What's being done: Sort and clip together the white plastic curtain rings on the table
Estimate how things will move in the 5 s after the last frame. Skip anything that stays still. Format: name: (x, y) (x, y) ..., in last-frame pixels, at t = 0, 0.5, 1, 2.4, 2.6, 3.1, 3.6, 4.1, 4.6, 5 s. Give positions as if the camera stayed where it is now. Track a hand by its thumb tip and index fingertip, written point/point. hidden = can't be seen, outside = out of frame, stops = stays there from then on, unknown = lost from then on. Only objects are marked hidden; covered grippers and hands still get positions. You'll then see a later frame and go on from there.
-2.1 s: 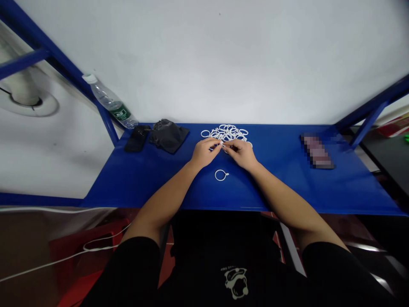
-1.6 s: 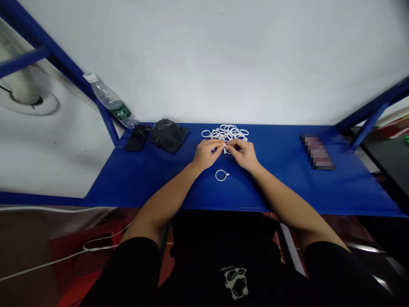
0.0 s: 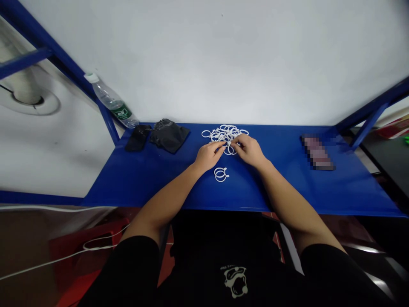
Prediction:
white plastic curtain ring: (231, 148) (228, 153) (228, 153) (227, 172) stops
white plastic curtain ring: hidden hidden hidden (226, 150) (227, 150) (232, 160) (243, 183) stops
white plastic curtain ring: hidden hidden hidden hidden hidden (248, 146) (246, 145) (231, 147) (229, 153) (246, 160)
left hand: (224, 148)/(227, 144) (225, 148)/(226, 148) (225, 149)/(224, 150) (226, 147)/(226, 146) (226, 148)/(226, 148) (230, 158)/(231, 159) (233, 168)/(230, 167) (227, 149)/(228, 148) (226, 148)/(225, 150) (225, 151)/(224, 151)
right hand: (232, 144)/(230, 146) (228, 148)/(225, 150) (229, 148)/(226, 150) (228, 148)/(226, 148) (229, 147)/(227, 148) (245, 140)/(242, 139) (245, 145)/(244, 146) (230, 147)/(230, 148) (225, 150)/(228, 151) (239, 156)/(240, 158)

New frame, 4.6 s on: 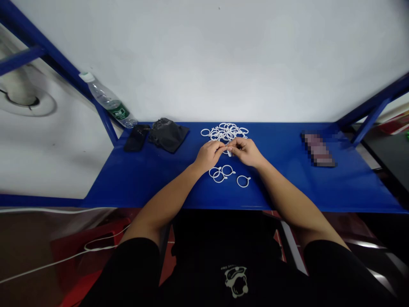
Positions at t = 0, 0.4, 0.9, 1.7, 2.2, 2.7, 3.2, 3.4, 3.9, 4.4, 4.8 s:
white plastic curtain ring: (229, 152) (246, 159) (245, 162) stops
white plastic curtain ring: (235, 147) (235, 147) (235, 146) (226, 153) (225, 159) (223, 164) stops
white plastic curtain ring: (226, 149) (226, 149) (226, 149) hidden hidden (226, 148) (224, 153) (223, 155) (233, 164) stops
left hand: (226, 147)/(224, 149) (224, 149)/(224, 150) (227, 155)/(227, 154) (226, 148)/(227, 149) (223, 146)/(223, 150) (223, 154)/(223, 155) (227, 149)/(227, 149) (226, 150)/(224, 153) (227, 156)/(224, 158) (225, 151)/(224, 147) (224, 153)/(223, 151)
right hand: (225, 148)/(228, 150) (239, 154)/(240, 156) (242, 146)/(239, 146) (227, 148)/(227, 147) (226, 154)/(229, 154) (230, 150)/(227, 147) (227, 148)/(224, 149) (227, 150)/(224, 152) (235, 146)/(228, 142) (227, 148)/(226, 149) (226, 150)/(225, 152)

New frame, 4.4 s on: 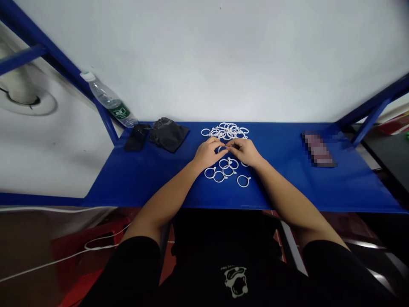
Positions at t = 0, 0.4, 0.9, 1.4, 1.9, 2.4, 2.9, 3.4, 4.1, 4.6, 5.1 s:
white plastic curtain ring: (222, 149) (221, 152) (220, 157) hidden hidden hidden hidden hidden hidden hidden hidden
white plastic curtain ring: (213, 143) (213, 143) (213, 143) (222, 148) (225, 153) (224, 156) (235, 166) stops
white plastic curtain ring: (243, 130) (243, 130) (243, 130) (243, 130) (243, 130) (243, 132) (246, 134) (227, 143) (227, 148) (227, 158) hidden
left hand: (225, 151)/(224, 146) (224, 152)/(224, 150) (217, 149)/(215, 150) (223, 151)/(221, 153) (225, 147)/(224, 148) (224, 153)/(224, 156) (229, 157)/(229, 157) (224, 145)/(226, 143) (224, 146)/(227, 147) (227, 152)/(229, 153) (228, 154)/(230, 154)
right hand: (228, 148)/(226, 148) (226, 149)/(225, 152) (226, 152)/(227, 154) (227, 147)/(223, 146) (226, 148)/(226, 148) (240, 136)/(237, 135) (245, 137)/(241, 131) (229, 143)/(226, 142) (225, 149)/(230, 149) (244, 139)/(240, 135) (240, 142)/(237, 138)

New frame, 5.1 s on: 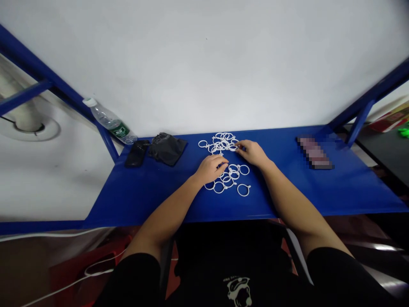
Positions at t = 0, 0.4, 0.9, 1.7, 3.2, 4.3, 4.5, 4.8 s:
white plastic curtain ring: (234, 147) (236, 145) (224, 157) (225, 168) hidden hidden hidden hidden
white plastic curtain ring: hidden hidden hidden (228, 149) (225, 160) hidden hidden hidden
left hand: (227, 163)/(228, 163) (225, 161)/(226, 158) (228, 161)/(226, 153) (225, 163)/(225, 167) (223, 156)/(223, 158) stops
right hand: (237, 150)/(235, 146) (239, 143)/(238, 139) (224, 156)/(225, 152) (229, 152)/(228, 149) (223, 158)/(225, 157) stops

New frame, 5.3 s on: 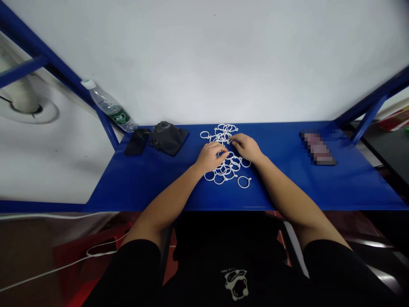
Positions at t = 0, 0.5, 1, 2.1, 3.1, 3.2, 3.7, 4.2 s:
white plastic curtain ring: hidden (229, 139) (224, 147) hidden hidden hidden hidden hidden
white plastic curtain ring: hidden hidden hidden hidden (230, 138) (233, 137) (221, 141) (221, 144)
left hand: (226, 152)/(226, 152) (230, 157)/(230, 157) (223, 148)/(224, 148) (218, 148)/(221, 148) (223, 153)/(224, 144) (222, 152)/(223, 143) (222, 146)/(224, 146) (224, 147)/(223, 150)
right hand: (233, 142)/(227, 141) (233, 143)/(226, 139) (226, 146)/(222, 148) (228, 147)/(224, 140) (233, 142)/(232, 142) (234, 139)/(233, 139) (224, 145)/(224, 143) (224, 148)/(225, 144)

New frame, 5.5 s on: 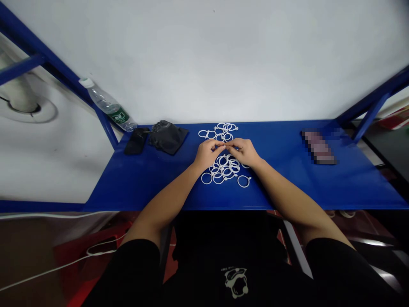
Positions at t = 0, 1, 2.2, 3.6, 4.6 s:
white plastic curtain ring: hidden (227, 139) (226, 149) hidden hidden
right hand: (227, 147)/(221, 148) (231, 145)/(226, 136) (226, 145)/(224, 147) (226, 145)/(221, 145) (230, 143)/(231, 137)

